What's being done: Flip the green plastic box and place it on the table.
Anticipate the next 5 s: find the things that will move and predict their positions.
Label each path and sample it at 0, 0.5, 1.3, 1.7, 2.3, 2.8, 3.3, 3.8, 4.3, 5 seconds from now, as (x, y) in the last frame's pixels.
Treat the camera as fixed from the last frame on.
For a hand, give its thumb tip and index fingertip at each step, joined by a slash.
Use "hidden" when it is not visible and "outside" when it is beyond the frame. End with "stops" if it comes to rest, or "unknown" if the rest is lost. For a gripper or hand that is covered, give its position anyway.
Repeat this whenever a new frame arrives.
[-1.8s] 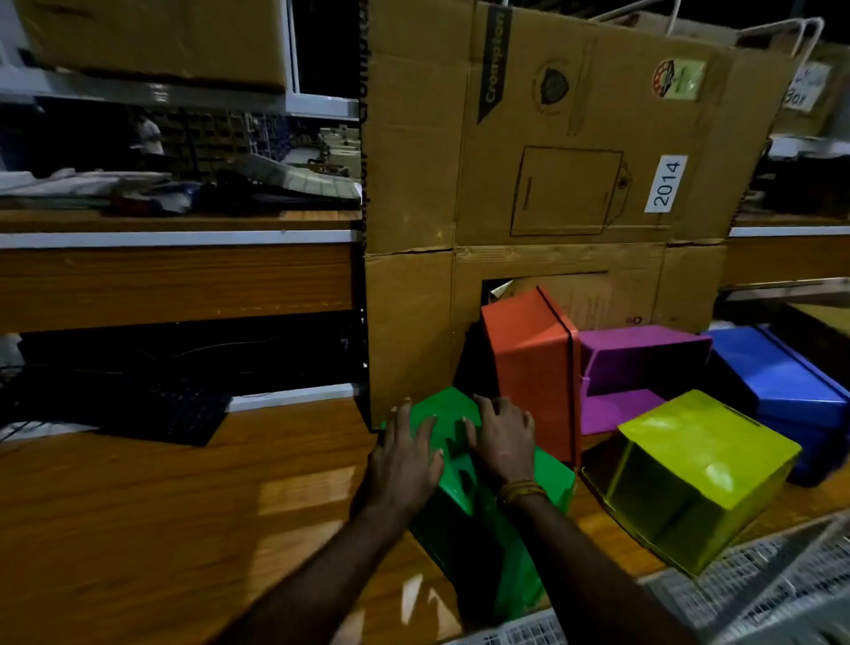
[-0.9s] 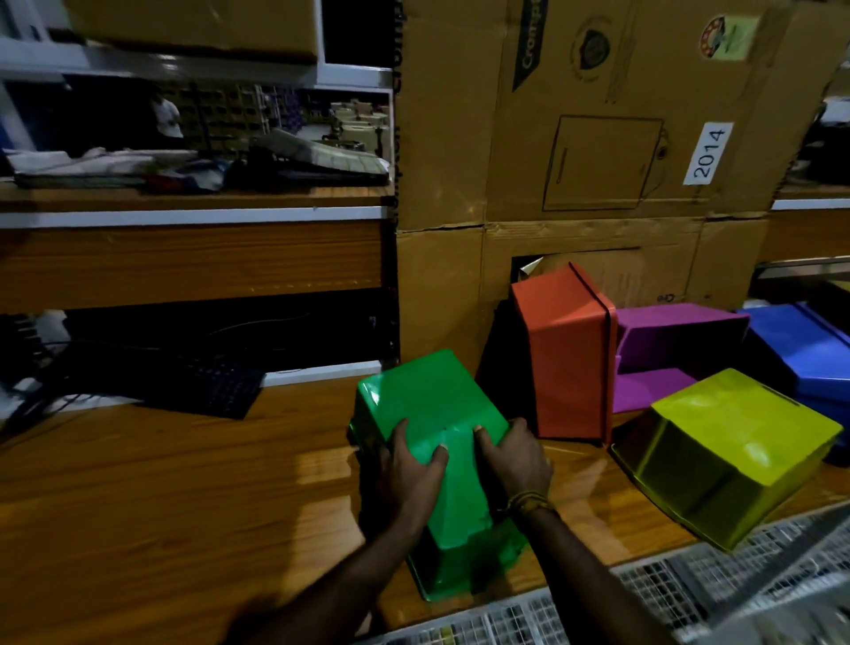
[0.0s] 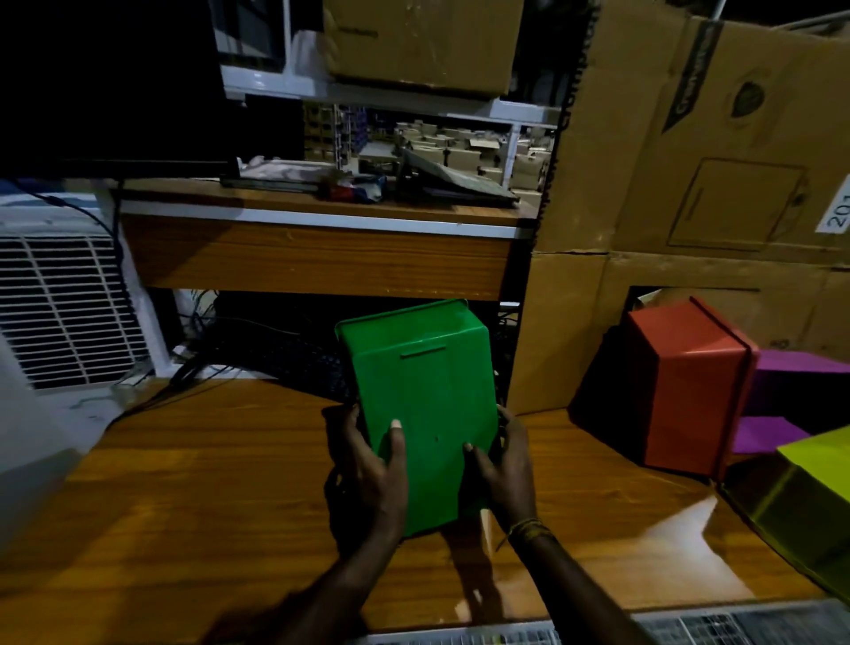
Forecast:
green plastic box: (422, 412) (401, 412) (436, 384) (437, 404) (423, 448) (393, 457) (383, 462) (377, 455) (396, 454) (409, 458)
left hand: (396, 424)/(359, 407) (348, 391)/(329, 373) (395, 403)/(370, 361) (399, 448)/(360, 388) (405, 465)/(345, 434) (402, 494)/(332, 500) (369, 512)/(324, 499) (408, 556)/(408, 526) (363, 537)/(369, 508) (443, 509)/(428, 491)
right hand: (466, 443)/(491, 406) (446, 456)/(476, 420) (485, 400)/(513, 371) (479, 441)/(529, 371) (504, 444)/(502, 417) (459, 517)/(452, 494) (440, 508)/(433, 487) (424, 504)/(425, 476) (434, 485)/(423, 466) (477, 502)/(466, 495)

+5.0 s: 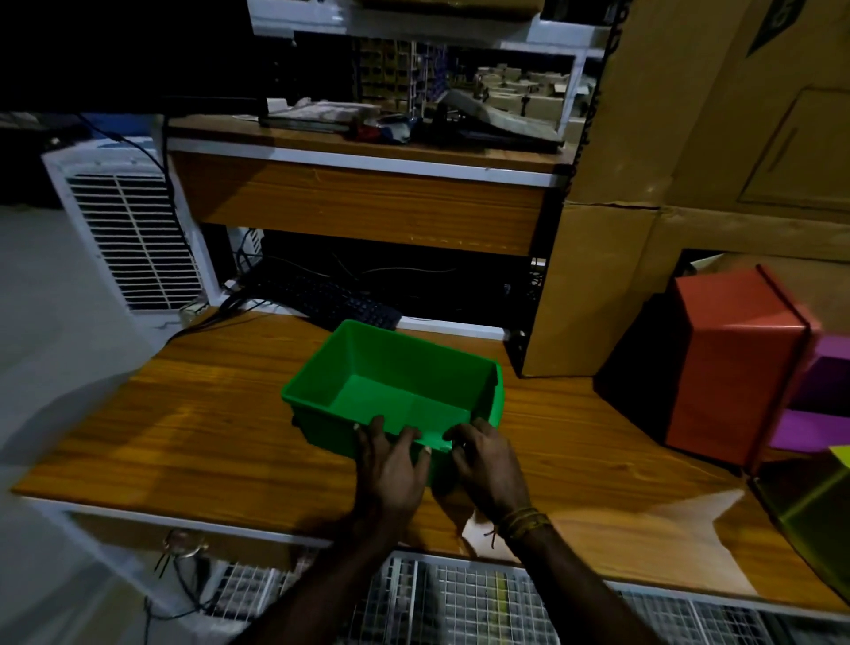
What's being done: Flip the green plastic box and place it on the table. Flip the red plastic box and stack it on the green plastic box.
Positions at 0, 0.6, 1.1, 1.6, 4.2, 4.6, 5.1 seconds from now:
green plastic box: (397, 396) (397, 415) (371, 418) (273, 387) hidden hidden (212, 373)
red plastic box: (737, 368) (737, 368) (737, 368) hidden (725, 341) (668, 356) (611, 372)
left hand: (423, 447)/(414, 430) (365, 464)/(386, 437) (350, 490)/(353, 471) (233, 434)/(235, 419) (714, 378)/(705, 341) (610, 321)/(581, 299) (557, 312)/(558, 320)
right hand: (455, 445)/(447, 438) (457, 450)/(461, 436) (407, 453)/(418, 430) (272, 433)/(296, 415) (795, 338)/(801, 345) (779, 330)/(761, 348) (732, 328)/(731, 341)

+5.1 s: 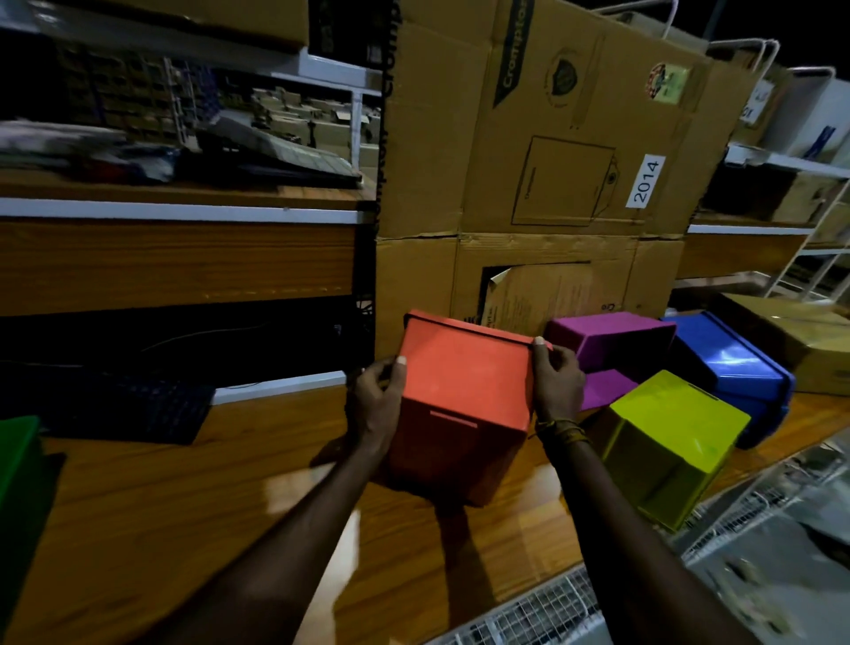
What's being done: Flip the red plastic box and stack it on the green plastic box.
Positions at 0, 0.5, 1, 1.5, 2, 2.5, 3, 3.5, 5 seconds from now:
red plastic box: (460, 403) (379, 427) (333, 459) (364, 528) (374, 569) (362, 615) (332, 592) (334, 588) (200, 600)
left hand: (398, 360)/(400, 366) (298, 404)/(306, 390) (210, 385)/(248, 407) (246, 456)/(263, 474) (263, 560)/(275, 518) (269, 586)/(262, 558) outside/(261, 593) outside/(247, 610) outside/(219, 632)
right hand: (541, 341)/(541, 350) (466, 352)/(450, 365) (440, 376)/(412, 395) (455, 440)/(455, 464) (460, 498)/(436, 468) (446, 556)/(419, 521) (378, 567)/(371, 523) outside/(270, 629) (271, 620)/(324, 551)

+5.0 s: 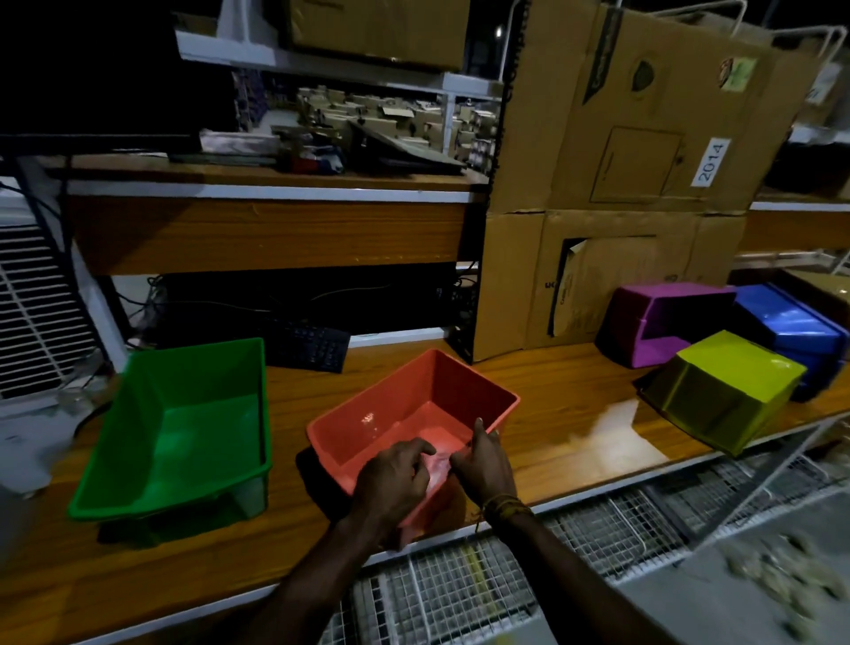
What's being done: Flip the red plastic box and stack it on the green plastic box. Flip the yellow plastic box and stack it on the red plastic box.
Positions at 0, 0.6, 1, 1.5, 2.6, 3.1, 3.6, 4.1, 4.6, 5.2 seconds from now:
red plastic box: (412, 435) (421, 430) (420, 427) (412, 427) (205, 306) (191, 386) (208, 420) (181, 418) stops
left hand: (421, 463)/(431, 449) (381, 452)/(364, 428) (399, 452)/(380, 425) (386, 446)/(381, 427) (110, 351)/(116, 344) (93, 406)/(93, 395) (133, 449)/(125, 446) (280, 401)/(279, 384) (462, 411)/(460, 388) (675, 390)/(666, 370)
right hand: (454, 452)/(478, 420) (462, 419)/(455, 420) (450, 446)/(452, 424) (446, 449)/(447, 431) (244, 348)/(235, 337) (202, 395)/(197, 385) (216, 445)/(225, 423) (307, 411)/(312, 393) (485, 408)/(487, 391) (700, 389)/(703, 385)

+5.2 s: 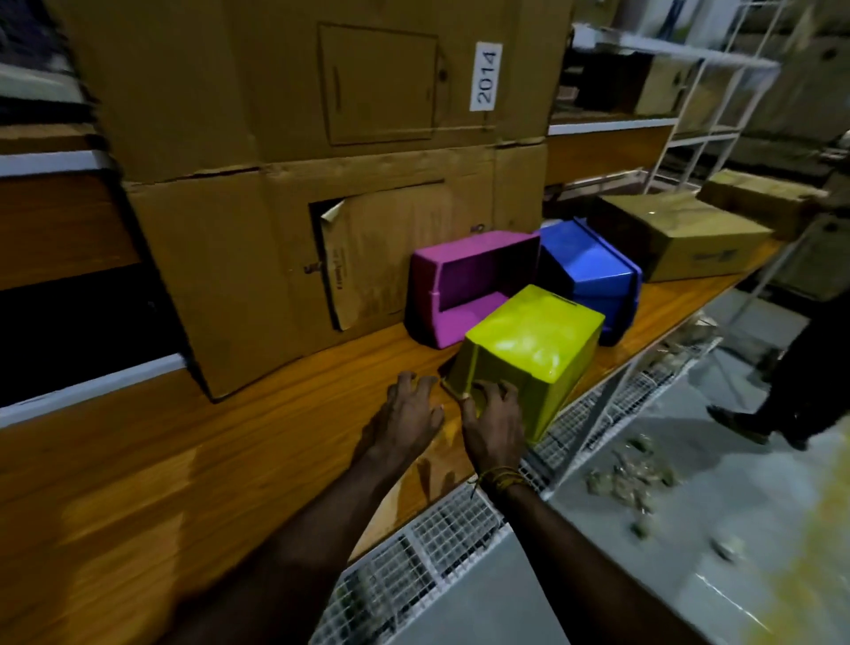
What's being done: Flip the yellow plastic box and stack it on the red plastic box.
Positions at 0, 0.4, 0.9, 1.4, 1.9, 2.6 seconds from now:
yellow plastic box: (527, 359) (539, 350) (518, 373) (413, 440) (252, 489) (227, 410)
left hand: (447, 400)/(439, 371) (516, 350)/(498, 328) (504, 373)/(490, 356) (383, 445)/(373, 433) (216, 512)/(200, 487) (194, 419)/(169, 393)
right hand: (472, 395)/(480, 384) (537, 357)/(545, 357) (526, 379)/(544, 367) (415, 462)/(432, 442) (259, 509)/(273, 478) (231, 426)/(288, 354)

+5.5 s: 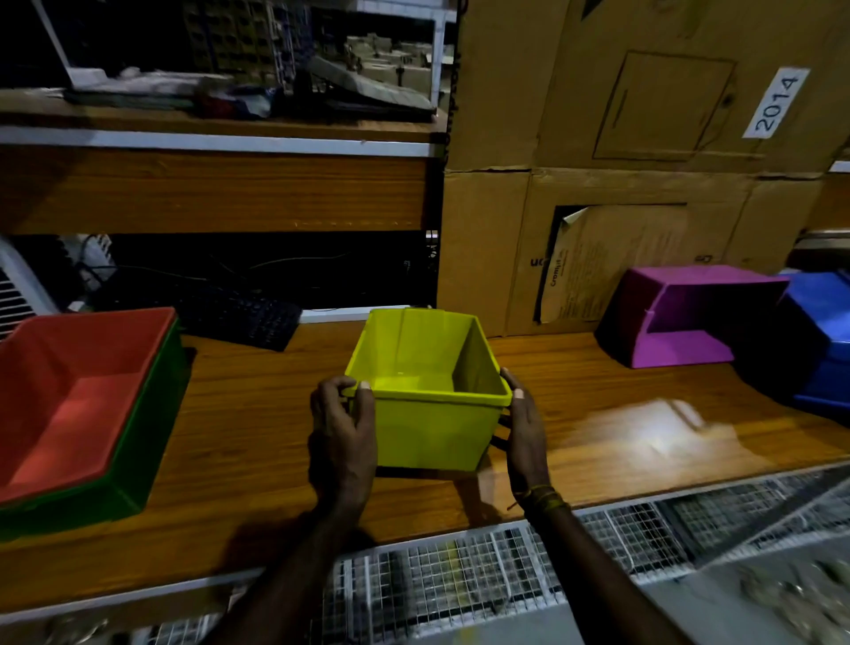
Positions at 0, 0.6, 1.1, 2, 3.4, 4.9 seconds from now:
yellow plastic box: (426, 388) (391, 394) (380, 385) (400, 381) (436, 395) (282, 354)
left hand: (364, 387)/(355, 385) (397, 447)/(396, 441) (421, 468)/(419, 449) (406, 445)/(409, 412) (379, 422)/(396, 396) (234, 386)/(241, 372)
right hand: (514, 391)/(500, 372) (461, 447)/(455, 420) (436, 437)/(432, 418) (435, 419)/(425, 408) (468, 428)/(474, 405) (302, 400)/(303, 388)

